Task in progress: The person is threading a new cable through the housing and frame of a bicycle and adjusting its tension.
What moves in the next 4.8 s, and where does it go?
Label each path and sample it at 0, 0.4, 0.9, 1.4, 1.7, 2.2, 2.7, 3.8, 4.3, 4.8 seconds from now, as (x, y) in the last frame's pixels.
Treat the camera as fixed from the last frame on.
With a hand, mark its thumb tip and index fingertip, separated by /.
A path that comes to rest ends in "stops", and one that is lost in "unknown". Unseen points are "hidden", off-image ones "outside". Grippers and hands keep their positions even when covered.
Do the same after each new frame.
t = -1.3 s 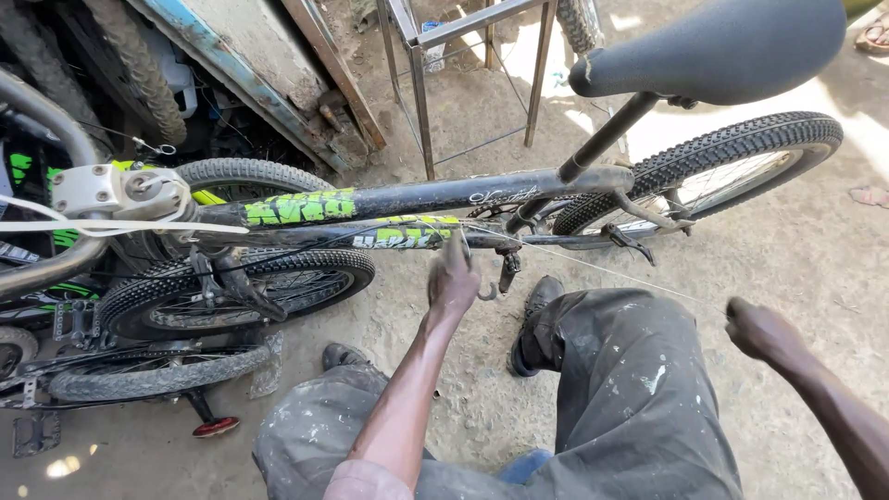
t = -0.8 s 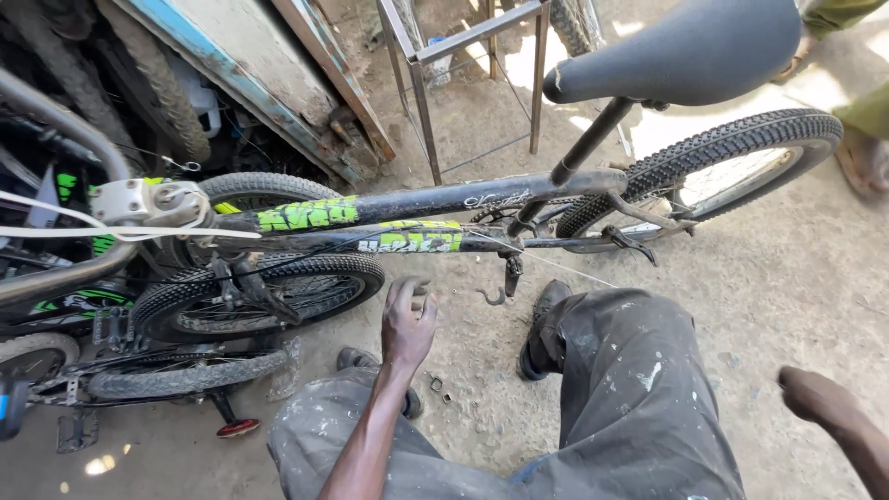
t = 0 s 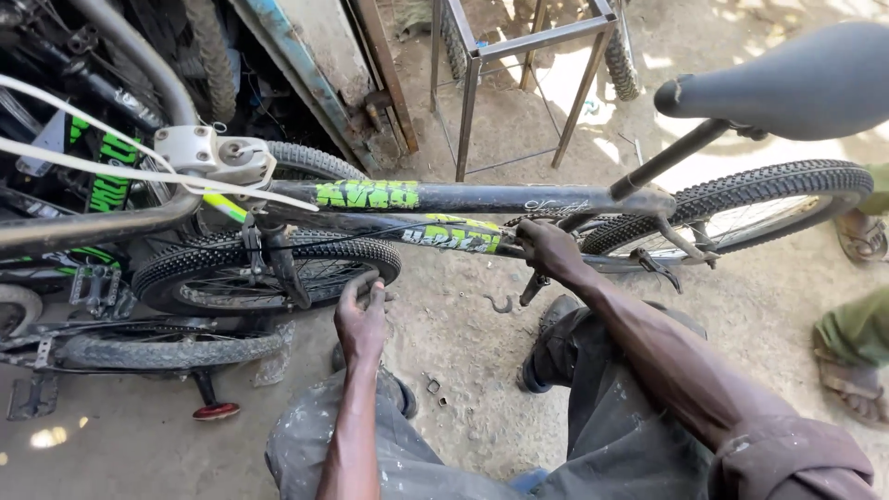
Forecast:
bicycle cable with black housing: (438, 225) (439, 229) (438, 228) (455, 232) (437, 243) (436, 249) (460, 264) (375, 233) (320, 224) (327, 210)
left hand: (379, 288)/(377, 275) (377, 270)/(358, 256) (327, 251)/(325, 247) (324, 246)/(307, 236) (347, 259)/(327, 242) (350, 313)/(343, 300) (356, 327)/(356, 311) (248, 251)/(238, 237) (204, 215)/(203, 213) (244, 205)/(223, 193)
right hand: (519, 247)/(520, 235) (555, 270)/(545, 256) (572, 275)/(562, 265) (674, 287)/(666, 288) (686, 291)/(684, 293) (646, 276)/(661, 273) (681, 302)/(673, 291) (454, 244)/(451, 222) (357, 262)/(340, 251) (259, 213)/(254, 213)

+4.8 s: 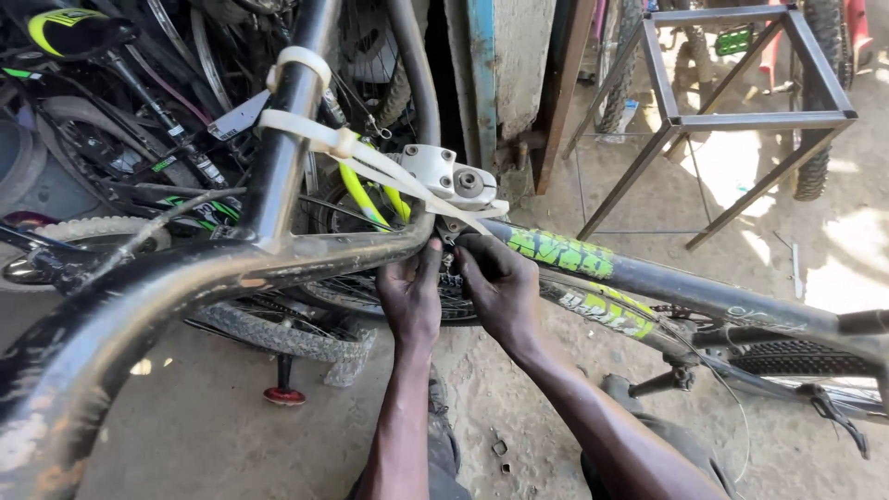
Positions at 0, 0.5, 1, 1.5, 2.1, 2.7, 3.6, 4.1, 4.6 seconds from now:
left hand: (443, 237)/(421, 217) (453, 234)/(442, 216) (448, 251)/(425, 227) (446, 266)/(427, 243) (445, 240)/(422, 217) (443, 237)/(449, 255) (450, 246)/(445, 246) (448, 243)/(438, 237) (438, 243)/(438, 240)

